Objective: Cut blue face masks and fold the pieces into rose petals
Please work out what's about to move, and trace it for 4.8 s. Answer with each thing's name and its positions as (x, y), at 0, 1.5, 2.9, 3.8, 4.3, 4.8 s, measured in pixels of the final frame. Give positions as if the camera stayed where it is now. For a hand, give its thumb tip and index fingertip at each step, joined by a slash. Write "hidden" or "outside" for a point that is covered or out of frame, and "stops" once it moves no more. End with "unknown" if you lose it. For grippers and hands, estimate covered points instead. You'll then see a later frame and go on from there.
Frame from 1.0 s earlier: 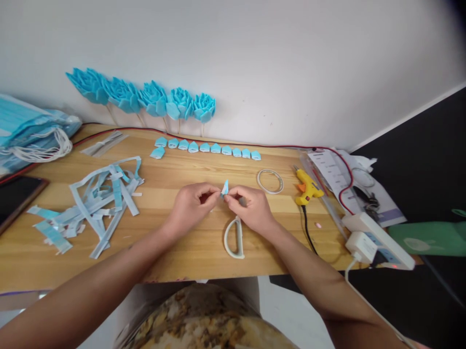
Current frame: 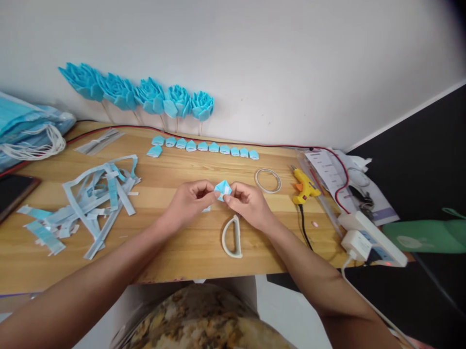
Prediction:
left hand: (221, 194)/(215, 202) (217, 194)/(220, 197) (134, 178)/(149, 162) (226, 192)/(216, 197) (220, 180)/(214, 193) (220, 185)/(212, 193)
right hand: (224, 197)/(232, 204) (227, 196)/(227, 201) (229, 188)/(231, 197) (234, 184)/(229, 189) (235, 182)/(237, 191) (237, 182)/(232, 169)

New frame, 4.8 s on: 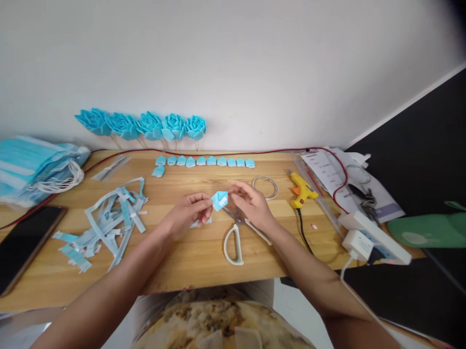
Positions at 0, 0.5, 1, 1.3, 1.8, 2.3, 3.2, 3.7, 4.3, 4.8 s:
folded blue mask petal: (219, 200) (226, 188) (183, 164) (179, 168) (206, 193) (205, 191) (203, 197) (203, 193) stops
left hand: (216, 201)/(210, 208) (216, 199)/(214, 206) (222, 217)/(219, 225) (222, 213)/(210, 228) (196, 181)/(203, 189) (203, 188)/(203, 192) (206, 190)/(201, 195) (202, 189)/(201, 192) (205, 193)/(205, 195) (199, 188)/(199, 193)
right hand: (232, 196)/(227, 184) (233, 188)/(232, 185) (190, 163)/(188, 158) (186, 166)/(184, 158) (212, 185)/(207, 185) (212, 195)/(207, 181) (210, 199)/(204, 183) (211, 193)/(211, 199) stops

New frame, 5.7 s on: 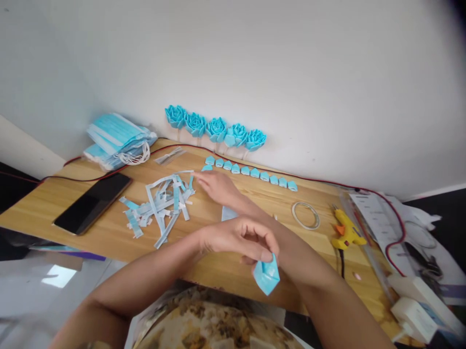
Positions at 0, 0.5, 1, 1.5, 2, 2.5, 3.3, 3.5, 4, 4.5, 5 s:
folded blue mask petal: (267, 274) (264, 256) (264, 211) (267, 228) (256, 206) (253, 208) (254, 211) (255, 209) (255, 202) (258, 205) (259, 205)
folded blue mask petal: (207, 169) (207, 168) (267, 184) (268, 216) (270, 209) (262, 211) stops
left hand: (278, 261)/(275, 262) (273, 244)/(273, 246) (262, 202)/(260, 206) (268, 220)/(264, 222) (257, 200)/(252, 205) (254, 202)/(252, 206) (256, 204)/(253, 208) (259, 200)/(254, 208) (259, 211)/(253, 213) stops
right hand: (200, 180)/(190, 175) (213, 173)/(203, 166) (276, 192)/(274, 178) (272, 209)/(262, 201) (273, 208)/(268, 195) (264, 211)/(261, 198) (262, 209)/(258, 197) (261, 208)/(259, 197) (267, 206)/(263, 195) (265, 207)/(265, 208) (265, 208)/(262, 208)

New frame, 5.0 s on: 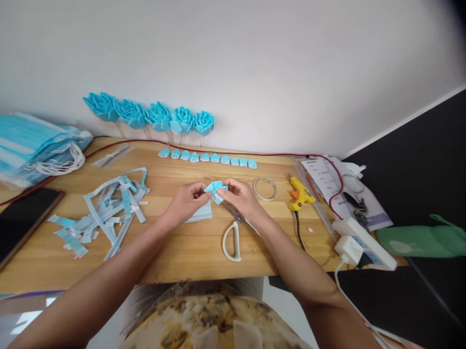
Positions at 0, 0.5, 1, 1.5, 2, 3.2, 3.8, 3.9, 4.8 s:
folded blue mask petal: (211, 188) (211, 186) (213, 181) hidden hidden (171, 167) stops
folded blue mask petal: (218, 193) (219, 191) (219, 184) (173, 161) (160, 164) (164, 164) stops
white-handled scissors: (237, 226) (237, 226) (237, 226) (237, 226) (237, 226) (237, 226) (240, 228) (241, 228) (262, 238)
left hand: (214, 195)/(209, 198) (212, 192)/(208, 198) (206, 185)/(205, 186) (213, 204)/(223, 203) (215, 211)/(225, 211) (208, 187)/(204, 202) (215, 200)/(210, 209) stops
right hand: (218, 190)/(217, 190) (222, 186)/(221, 188) (224, 182)/(225, 182) (180, 164)/(177, 164) (157, 169)/(161, 171) (210, 215)/(209, 216) (240, 245)/(245, 222) (238, 246)/(242, 222) (275, 211)/(273, 200)

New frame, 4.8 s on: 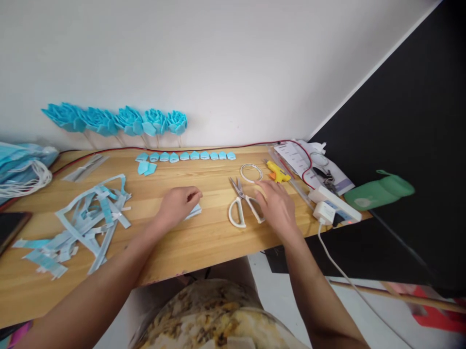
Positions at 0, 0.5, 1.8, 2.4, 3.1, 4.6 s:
rectangular cut mask piece: (194, 210) (194, 210) (181, 213) (191, 188) (204, 177) (193, 182)
coiled wire ring: (251, 173) (252, 182) stops
left hand: (200, 194)/(200, 201) (191, 180)/(193, 189) (192, 179)/(194, 191) (185, 169)/(191, 174) (185, 170)/(187, 184) (197, 179)/(199, 174)
right hand: (257, 192)/(253, 183) (253, 185)/(252, 186) (195, 212)/(194, 215) (200, 188)/(201, 191) (211, 171)/(212, 175) (203, 184)/(203, 187)

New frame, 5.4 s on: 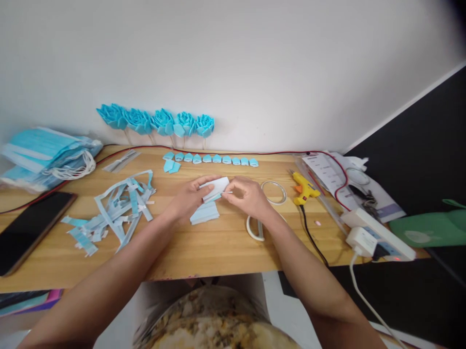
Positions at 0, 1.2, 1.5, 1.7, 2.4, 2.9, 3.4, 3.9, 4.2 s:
rectangular cut mask piece: (215, 188) (218, 187) (224, 174) (221, 176) (221, 179) stops
left hand: (219, 186)/(222, 177) (215, 189)/(215, 167) (211, 177)/(208, 165) (222, 186)/(228, 189) (220, 186)/(225, 188) (219, 188)/(224, 192) stops
right hand: (223, 193)/(228, 196) (223, 191)/(221, 171) (229, 182)/(228, 166) (227, 185)/(227, 169) (222, 189)/(222, 172) (226, 184)/(223, 171) (223, 189)/(223, 173) stops

